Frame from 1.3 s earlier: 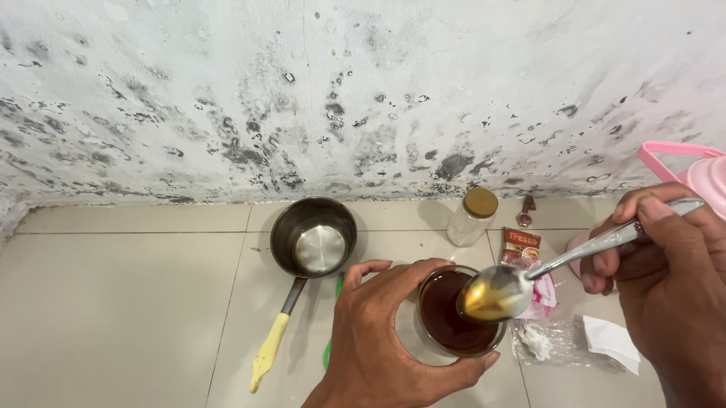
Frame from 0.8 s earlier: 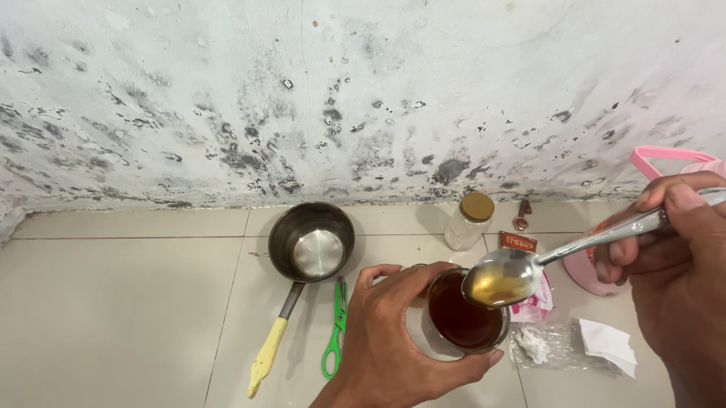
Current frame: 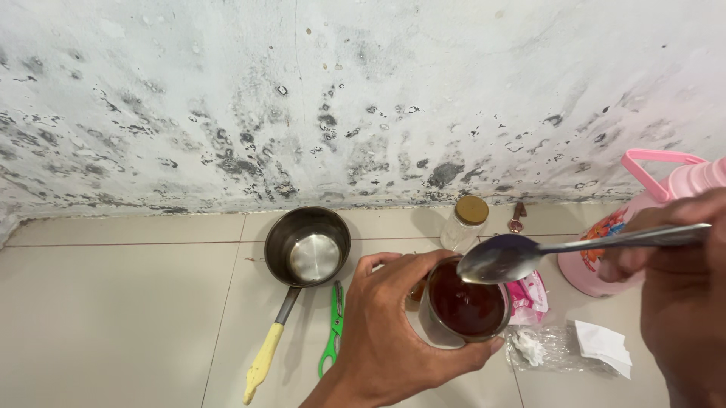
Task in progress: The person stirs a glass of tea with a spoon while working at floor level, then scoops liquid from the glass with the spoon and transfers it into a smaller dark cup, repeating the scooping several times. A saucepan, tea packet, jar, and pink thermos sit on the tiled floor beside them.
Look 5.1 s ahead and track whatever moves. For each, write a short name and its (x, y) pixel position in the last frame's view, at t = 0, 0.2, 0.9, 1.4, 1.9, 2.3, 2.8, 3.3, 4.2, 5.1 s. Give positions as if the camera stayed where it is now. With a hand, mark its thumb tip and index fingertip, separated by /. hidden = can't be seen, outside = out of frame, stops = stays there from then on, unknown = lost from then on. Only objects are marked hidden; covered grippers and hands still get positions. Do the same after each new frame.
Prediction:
metal spoon: (564, 247) (554, 250) (511, 249) (536, 237) (548, 240) (518, 254) (510, 256) (507, 245) (576, 301) (664, 369)
glass of tea: (464, 301) (463, 299) (449, 288) (449, 297) (441, 296) (446, 294) (446, 294) (445, 296) (445, 295) (441, 299)
left hand: (493, 346)/(455, 261) (492, 345)/(452, 257) (475, 330)/(439, 251) (471, 339)/(439, 260) (466, 338)/(434, 259) (468, 337)/(437, 258) (470, 338)/(440, 260) (476, 340)/(444, 259) (467, 338)/(441, 257) (466, 344)/(436, 264)
right hand: outside/(677, 247) (690, 215)/(646, 235) (590, 203)/(561, 218) (649, 193)/(609, 211) (696, 221)/(644, 239) (613, 218)/(581, 229) (582, 210)/(558, 224) (561, 173)/(537, 197) (562, 172)/(557, 242) (608, 273)/(639, 344)

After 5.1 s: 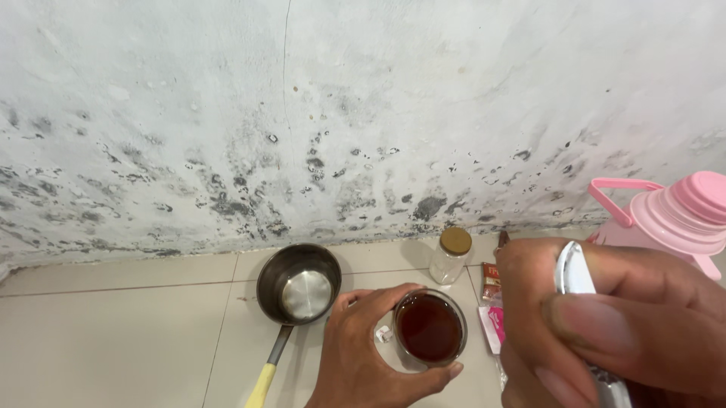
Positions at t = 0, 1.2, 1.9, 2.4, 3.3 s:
metal spoon: (607, 383) (474, 277) (470, 269) (463, 276) (482, 277)
glass of tea: (428, 330) (414, 318) (421, 324) (422, 325) (434, 347)
left hand: (453, 373)/(421, 295) (447, 362)/(412, 288) (445, 365)/(413, 289) (441, 371)/(413, 296) (459, 399)/(430, 312)
right hand: (555, 300)/(589, 363) (514, 195)/(493, 223) (523, 207)/(503, 228) (509, 215)/(490, 236) (519, 194)/(500, 220)

